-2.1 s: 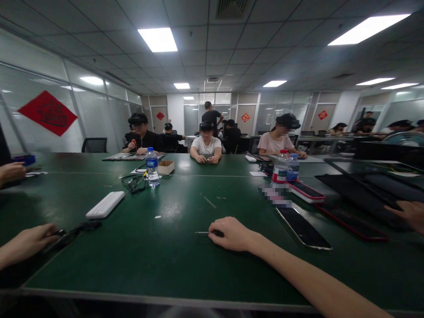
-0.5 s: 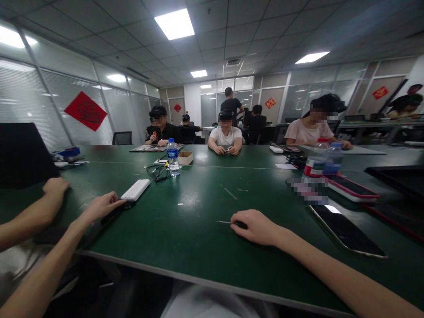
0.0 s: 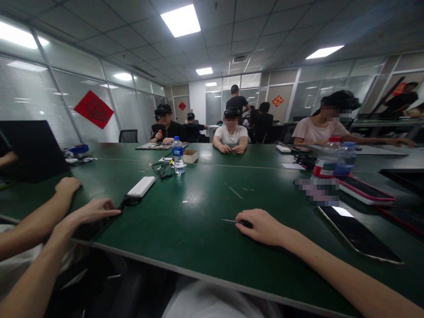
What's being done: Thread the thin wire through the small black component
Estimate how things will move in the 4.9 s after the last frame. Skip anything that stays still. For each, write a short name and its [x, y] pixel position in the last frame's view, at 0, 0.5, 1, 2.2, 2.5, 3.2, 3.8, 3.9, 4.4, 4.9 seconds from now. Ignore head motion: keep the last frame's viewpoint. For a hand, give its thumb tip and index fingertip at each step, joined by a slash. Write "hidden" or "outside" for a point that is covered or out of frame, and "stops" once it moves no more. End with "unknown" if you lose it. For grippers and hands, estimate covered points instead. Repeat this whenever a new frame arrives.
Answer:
small black plastic component: [111, 214] [148, 198] [220, 211] [218, 218] [219, 220] [219, 219] [218, 219] [219, 220] [220, 220] [222, 223]
left hand: [121, 209]/[114, 210] [152, 203]/[151, 198] [221, 216]/[222, 211] [221, 223]/[223, 217] [223, 224]/[225, 219] [223, 224]/[225, 219] [224, 225]/[224, 220] [224, 225]/[224, 220] [223, 225]/[225, 218] [224, 227]/[228, 222]
right hand: [238, 225]/[237, 226] [238, 225]/[237, 226] [240, 222]/[238, 222] [242, 222]/[243, 225] [242, 223]/[244, 227] [244, 222]/[246, 226] [240, 223]/[242, 228] [240, 223]/[242, 228] [240, 223]/[241, 227] [238, 225]/[238, 229]

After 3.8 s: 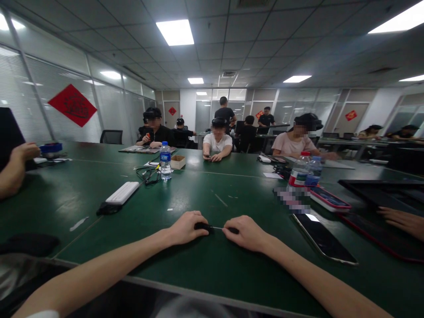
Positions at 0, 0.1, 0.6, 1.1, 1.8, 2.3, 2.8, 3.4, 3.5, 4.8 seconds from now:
left hand: [208, 233]/[209, 228] [208, 233]/[209, 228] [207, 232]/[210, 226] [208, 235]/[212, 229] [204, 230]/[203, 225] [201, 230]/[201, 225] [207, 221]/[201, 224] [194, 231]/[204, 230] [195, 231]/[203, 228] [204, 228]/[209, 223]

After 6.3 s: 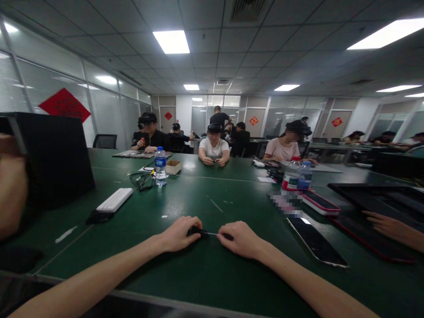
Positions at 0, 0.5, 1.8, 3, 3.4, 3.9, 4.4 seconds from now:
small black plastic component: [196, 231] [196, 232] [194, 227] [163, 217] [164, 216] [164, 215] [162, 213]
left hand: [199, 236]/[201, 231] [200, 236]/[201, 231] [193, 230]/[195, 225] [160, 218]/[162, 215] [159, 215]/[161, 213] [160, 215]/[161, 215] [158, 213]/[160, 211]

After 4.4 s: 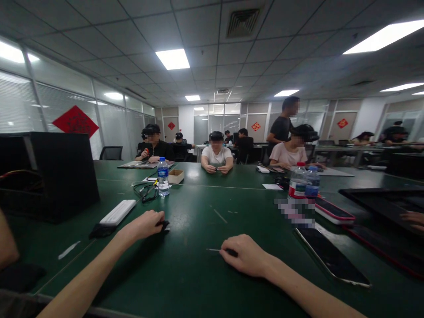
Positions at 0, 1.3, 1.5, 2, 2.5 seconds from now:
left hand: [160, 225]/[161, 224] [166, 216]/[168, 216] [165, 218]/[166, 218] [167, 218]/[167, 216] [169, 219]/[170, 219]

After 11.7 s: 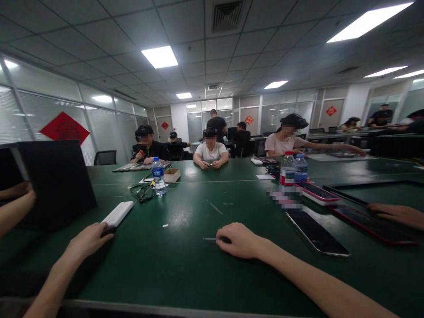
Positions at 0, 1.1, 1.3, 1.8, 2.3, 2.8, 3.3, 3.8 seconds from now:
small black plastic component: hidden [189, 214] [197, 224] [193, 226] [194, 229] [195, 228] [195, 231] [195, 232]
right hand: [218, 241]/[218, 243] [220, 246]/[221, 245] [219, 243]/[221, 245] [218, 234]/[218, 236] stops

